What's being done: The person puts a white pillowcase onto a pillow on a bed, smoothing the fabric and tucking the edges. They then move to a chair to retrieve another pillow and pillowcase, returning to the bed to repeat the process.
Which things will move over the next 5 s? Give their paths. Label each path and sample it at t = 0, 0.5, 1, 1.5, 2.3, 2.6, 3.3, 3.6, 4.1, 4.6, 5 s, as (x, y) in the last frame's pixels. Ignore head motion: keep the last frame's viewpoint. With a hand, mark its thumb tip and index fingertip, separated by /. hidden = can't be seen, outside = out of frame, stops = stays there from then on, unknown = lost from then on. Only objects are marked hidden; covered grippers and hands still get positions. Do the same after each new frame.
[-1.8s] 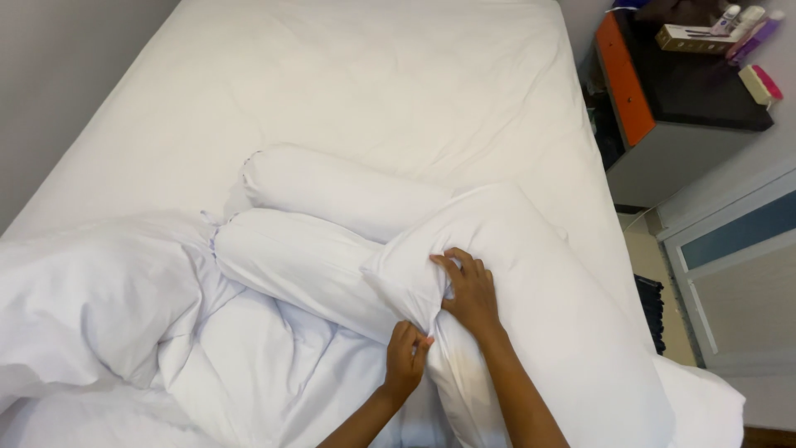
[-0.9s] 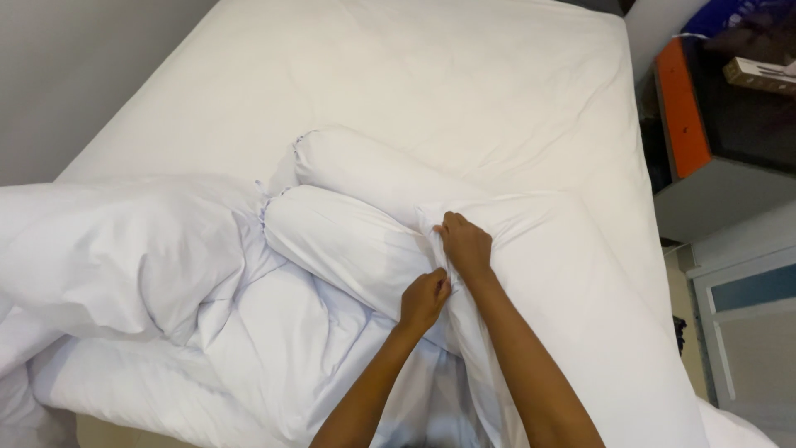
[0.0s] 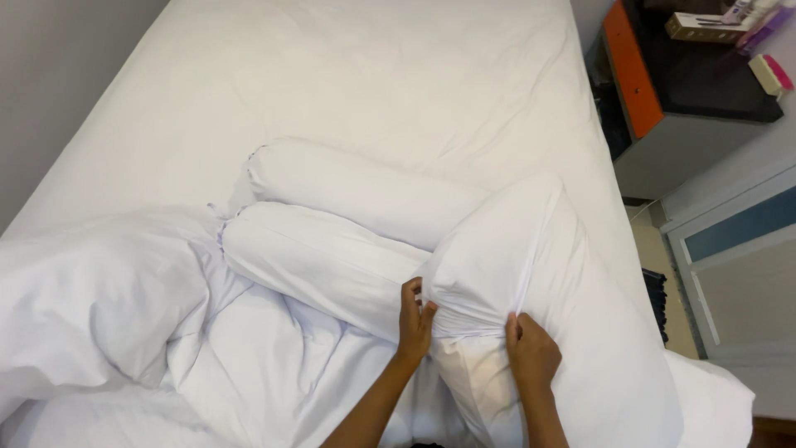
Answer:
pillow in a white pillowcase: (553, 330) (550, 369) (552, 371) (539, 370) (518, 370) (508, 356) (487, 347) (499, 350) (513, 343) (487, 319) (526, 304)
left hand: (434, 301)/(423, 279) (414, 345)/(410, 348) (412, 264)/(403, 287) (388, 271)/(397, 282) (410, 309)/(387, 300) (454, 357)/(437, 315) (475, 390)/(475, 381) (534, 344)/(530, 332) (598, 254)/(597, 254) (586, 287)/(575, 290) (640, 259)/(626, 232)
right hand: (515, 316)/(521, 342) (569, 319)/(596, 323) (470, 409)/(478, 412) outside outside outside (604, 356)/(605, 366) (562, 376)/(562, 388) (558, 402)/(558, 410) (605, 251)/(579, 274) (641, 212)/(632, 218)

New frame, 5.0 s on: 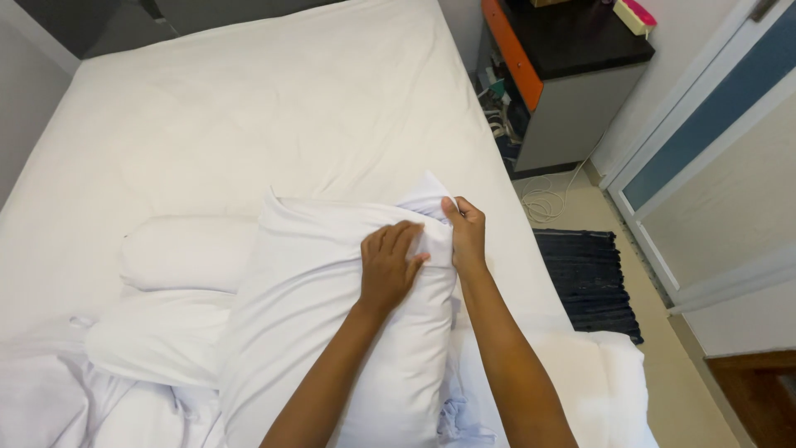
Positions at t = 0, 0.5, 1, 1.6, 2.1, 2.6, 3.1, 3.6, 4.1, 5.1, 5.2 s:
pillow in a white pillowcase: (338, 336) (348, 331) (349, 329) (351, 347) (341, 348) (343, 351) (341, 345) (345, 346) (340, 352) (351, 336) (350, 333)
left hand: (433, 254)/(421, 228) (427, 257)/(418, 251) (429, 252)/(415, 249) (444, 273)/(445, 273) (443, 283)/(439, 278) (443, 295)/(440, 296) (421, 274)/(414, 272) (443, 309)/(444, 289) (410, 337)/(394, 338) (440, 234)/(438, 232) (446, 236)/(442, 234)
right hand: (445, 199)/(441, 208) (462, 211)/(455, 206) (442, 256)/(453, 267) (464, 274)/(463, 274) (449, 306)/(445, 317) (445, 362)/(446, 378) (450, 277)/(454, 291) (450, 333)/(456, 358) (459, 292)/(460, 313) (447, 248)/(458, 248) (454, 251)/(458, 258)

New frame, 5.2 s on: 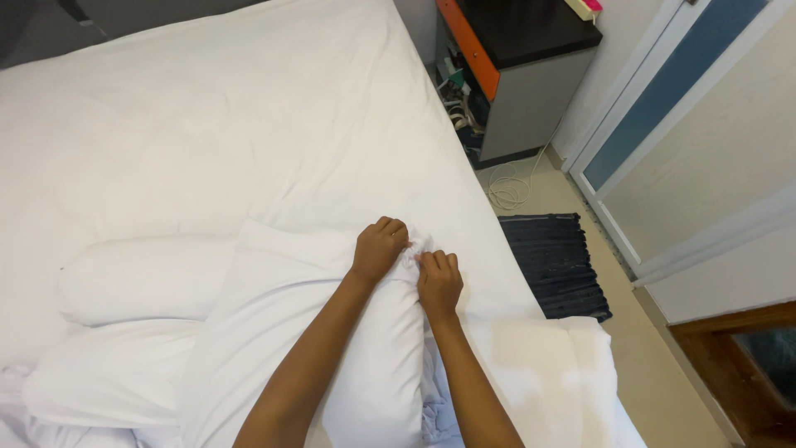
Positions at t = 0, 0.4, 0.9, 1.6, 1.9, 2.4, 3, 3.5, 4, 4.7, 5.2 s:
pillow in a white pillowcase: (313, 355) (311, 346) (309, 361) (314, 362) (317, 361) (305, 356) (314, 346) (307, 346) (296, 351) (286, 375) (310, 357)
left hand: (407, 240)/(404, 239) (417, 254)/(413, 252) (394, 288)/(386, 285) (377, 268)/(371, 252) (392, 270)/(382, 260) (365, 284)/(359, 285) (404, 238)/(377, 221) (395, 245)/(381, 244) (328, 247)/(317, 255) (366, 256)/(363, 245) (356, 250)/(343, 247)
right hand: (416, 256)/(421, 264) (416, 273)/(418, 279) (432, 264)/(423, 270) (432, 234)/(436, 231) (400, 271)/(416, 259) (396, 278)/(394, 283) (438, 267)/(443, 259) (409, 322)/(410, 339) (413, 275)/(422, 263) (362, 284)/(368, 288) (404, 253)/(411, 256)

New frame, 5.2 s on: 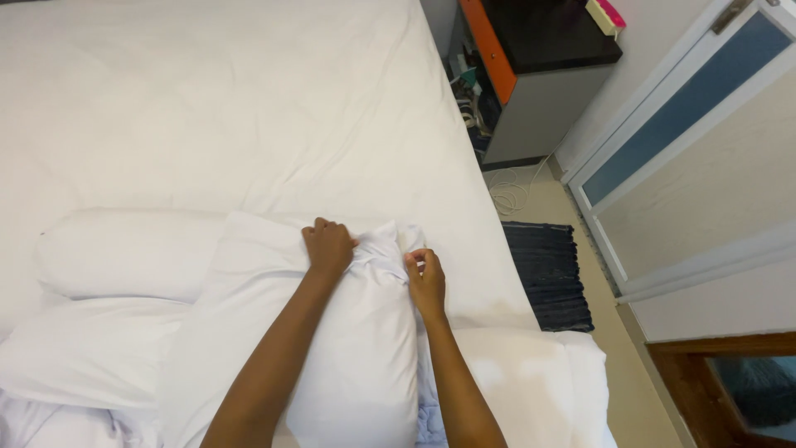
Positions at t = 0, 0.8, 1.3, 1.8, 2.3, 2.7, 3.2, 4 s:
pillow in a white pillowcase: (296, 346) (297, 339) (289, 351) (294, 354) (294, 340) (295, 346) (291, 351) (289, 364)
left hand: (355, 244)/(342, 239) (364, 214)/(352, 196) (349, 257)/(337, 256) (346, 266)/(348, 256) (391, 267)/(392, 245) (374, 297)/(360, 303) (360, 323)/(342, 293) (410, 258)/(385, 241)
right hand: (405, 254)/(410, 258) (407, 248)/(401, 247) (401, 259)/(394, 261) (390, 265)/(403, 262) (392, 267)/(401, 257) (388, 284)/(389, 285) (417, 310)/(426, 302) (390, 342)/(396, 365)

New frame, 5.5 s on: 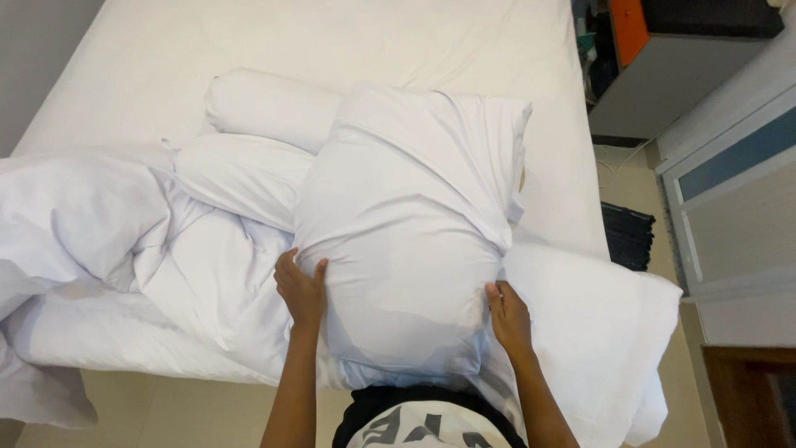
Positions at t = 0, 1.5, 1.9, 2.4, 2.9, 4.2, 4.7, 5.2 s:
pillow in a white pillowcase: (404, 234) (427, 224) (431, 213) (446, 218) (430, 226) (442, 254) (442, 247) (458, 263)
left hand: (328, 257)/(296, 248) (546, 141)/(523, 120) (527, 75)/(503, 70) (523, 49)/(507, 46) (451, 221)/(456, 186) (362, 342)/(361, 352) (350, 142)/(346, 154) (370, 144)/(353, 137)
right hand: (490, 282)/(488, 296) (500, 328)/(504, 331) (501, 344)/(508, 336) (527, 415)/(525, 428) (505, 367)/(529, 363) (411, 425)/(395, 421) (387, 404)/(379, 417) outside

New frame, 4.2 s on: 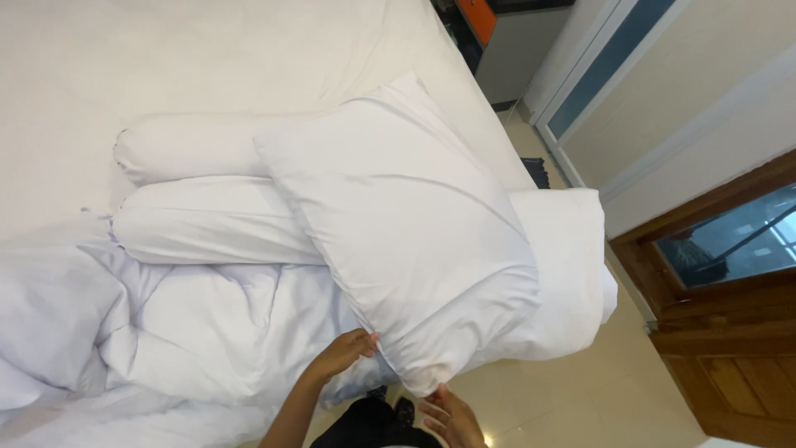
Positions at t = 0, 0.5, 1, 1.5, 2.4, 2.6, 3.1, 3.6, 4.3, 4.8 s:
pillow in a white pillowcase: (404, 230) (401, 224) (416, 235) (399, 225) (395, 212) (393, 208) (415, 221) (434, 238) (414, 238) (296, 105)
left hand: (376, 335)/(375, 349) (277, 162)/(271, 178) (287, 163)/(266, 163) (244, 180)/(257, 185) (248, 175)/(237, 188) (276, 206)/(276, 231) (300, 233)/(293, 240) (444, 189)/(433, 163) (306, 170)/(307, 179) (167, 140)/(180, 144)
right hand: (445, 387)/(428, 394) (418, 381)/(415, 397) (433, 426)/(432, 438) (489, 218)/(499, 220) (424, 69)/(430, 59) (352, 190)/(366, 167) (535, 324)/(551, 339) (541, 350)/(531, 355) (499, 309)/(522, 311) (412, 149)/(435, 127)

